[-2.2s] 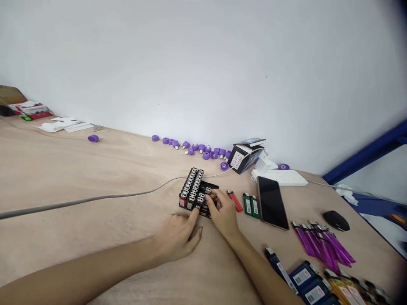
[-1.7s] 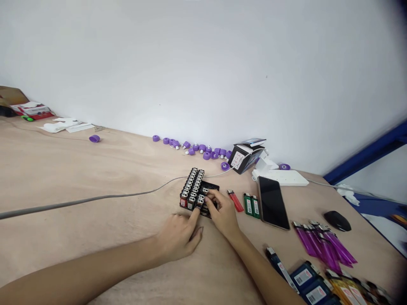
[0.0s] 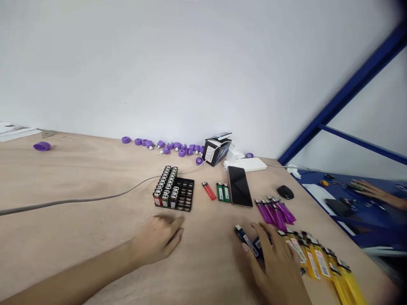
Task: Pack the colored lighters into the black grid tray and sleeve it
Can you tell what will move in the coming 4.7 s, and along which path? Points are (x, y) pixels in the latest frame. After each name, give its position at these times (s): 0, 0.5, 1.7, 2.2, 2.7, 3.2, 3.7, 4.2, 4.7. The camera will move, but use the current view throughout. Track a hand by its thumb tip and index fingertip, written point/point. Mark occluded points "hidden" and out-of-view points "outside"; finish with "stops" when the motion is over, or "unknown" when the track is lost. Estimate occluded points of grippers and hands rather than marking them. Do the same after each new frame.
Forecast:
blue lighter: (246, 241) (228, 250) (193, 242) (193, 245) (196, 271) (202, 199) (180, 183) (179, 187) (177, 191)
blue lighter: (259, 246) (242, 242) (207, 237) (208, 225) stops
left hand: (181, 231)/(180, 230) (181, 230)/(179, 232) (192, 267)/(201, 213) (192, 269)/(197, 222) (195, 300)/(205, 236) (181, 239)/(179, 215) (177, 209)/(180, 186) (175, 208)/(179, 187) (173, 207)/(178, 185)
right hand: (248, 245)/(250, 225) (242, 259)/(238, 230) (205, 241)/(199, 231) (205, 241)/(204, 231) (197, 246)/(199, 262) (207, 190)/(208, 198) (181, 180)/(181, 186) (181, 185)/(177, 189) (186, 190)/(181, 194)

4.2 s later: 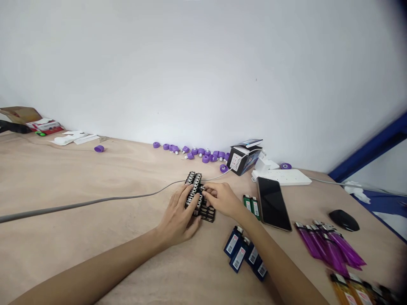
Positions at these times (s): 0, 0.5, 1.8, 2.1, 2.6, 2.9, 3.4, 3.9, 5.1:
blue lighter: (233, 242) (233, 242) (210, 242) (210, 240) (208, 253) (207, 251) (208, 230) (206, 185) (202, 192)
left hand: (197, 215)/(202, 194) (195, 214)/(201, 192) (219, 258)/(196, 257) (221, 255)/(208, 260) (213, 261)/(209, 278) (215, 257)/(209, 273) (217, 240)/(199, 247) (201, 228)/(207, 210) (202, 223)/(205, 200)
right hand: (204, 192)/(200, 196) (209, 198)/(203, 202) (212, 235)/(214, 231) (210, 228)/(214, 233) (204, 243)/(211, 239) (207, 239)/(210, 236) (208, 228)/(207, 222) (210, 179)/(208, 177) (213, 190)/(200, 186)

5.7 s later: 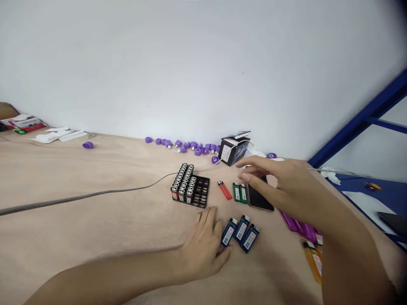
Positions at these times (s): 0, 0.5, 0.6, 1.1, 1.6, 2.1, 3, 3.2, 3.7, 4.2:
blue lighter: (229, 232) (205, 211) (201, 208) (206, 222) (202, 213) (203, 213) (197, 178) (196, 179) stops
left hand: (230, 249)/(223, 230) (207, 214)/(211, 225) (203, 212)/(206, 222) (213, 219)/(214, 229) (207, 213)/(209, 223) (209, 217)/(211, 226) (194, 199)/(193, 170) (193, 198)/(193, 170) stops
right hand: (244, 174)/(236, 170) (223, 184)/(228, 194) (212, 191)/(219, 203) (205, 203)/(201, 214) (208, 202)/(202, 201) (201, 208)/(205, 213) (195, 174)/(200, 179) (196, 176)/(199, 180) (198, 177)/(197, 183) (199, 179)/(196, 188)

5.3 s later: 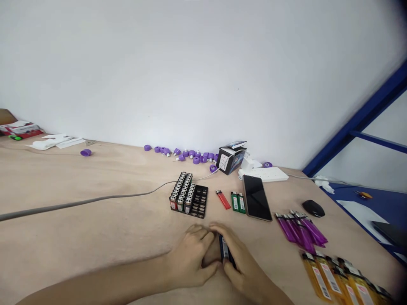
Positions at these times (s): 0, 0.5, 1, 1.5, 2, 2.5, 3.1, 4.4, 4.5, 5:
blue lighter: (225, 249) (216, 246) (215, 251) (224, 238) (213, 200) (198, 187) (193, 187) stops
blue lighter: hidden (229, 260) (234, 269) (234, 269) (234, 269) (234, 269) (234, 269) (234, 269) (238, 275) (219, 250)
left hand: (217, 265)/(217, 245) (225, 285)/(219, 228) (220, 278)/(220, 234) (220, 252)/(217, 214) (199, 207)/(189, 173) (199, 215)/(189, 175) (198, 214)/(188, 175) outside/(235, 238) outside/(237, 241) (221, 272)/(222, 217)
right hand: (230, 262)/(211, 228) (230, 261)/(217, 221) (221, 248)/(216, 222) (223, 229)/(223, 234) (218, 189)/(214, 196) (196, 181)/(194, 181) (197, 183)/(189, 182) (227, 217)/(223, 226) (227, 216)/(222, 224) (211, 229)/(209, 229)

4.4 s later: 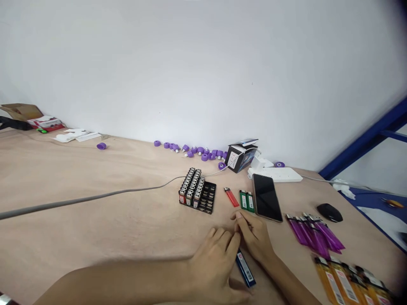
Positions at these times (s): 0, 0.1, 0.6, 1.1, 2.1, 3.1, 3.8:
blue lighter: (245, 268) (247, 270) (228, 245) (223, 239) (222, 238) (206, 180) (204, 181)
left hand: (257, 303)/(244, 235) outside/(246, 238) (229, 266)/(232, 213) (221, 257)/(232, 216) (222, 252)/(232, 217) (203, 209)/(204, 176) (200, 208)/(205, 176)
right hand: (236, 213)/(232, 223) (237, 212)/(231, 221) (220, 224)/(218, 224) (224, 226)/(216, 218) (216, 225)/(219, 229) (205, 175)/(208, 183) (206, 179)/(202, 185)

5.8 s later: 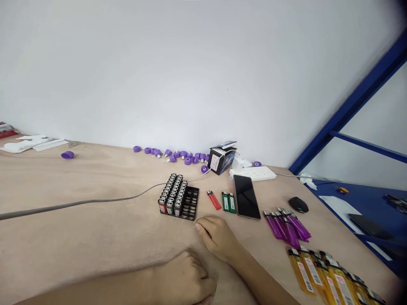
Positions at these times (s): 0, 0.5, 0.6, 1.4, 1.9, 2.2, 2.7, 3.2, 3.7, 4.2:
purple lighter: (300, 225) (300, 225) (300, 225) (300, 225) (301, 225) (302, 219) (246, 227) (200, 238) (202, 240) (216, 236)
left hand: (207, 301)/(200, 293) (209, 301)/(200, 293) (209, 301)/(200, 294) (206, 298)/(202, 299) (207, 297)/(203, 299) (208, 297)/(202, 300) (212, 276)/(205, 277) (205, 230)/(205, 244) (209, 238)/(208, 245) (207, 269)/(215, 243)
right hand: (198, 223)/(196, 232) (206, 216)/(202, 224) (207, 215)/(204, 222) (251, 227)/(244, 225) (295, 223)/(299, 226) (296, 220)/(300, 223) (252, 220)/(250, 246) (192, 254)/(192, 249) (202, 256)/(193, 245) (212, 232)/(210, 236)

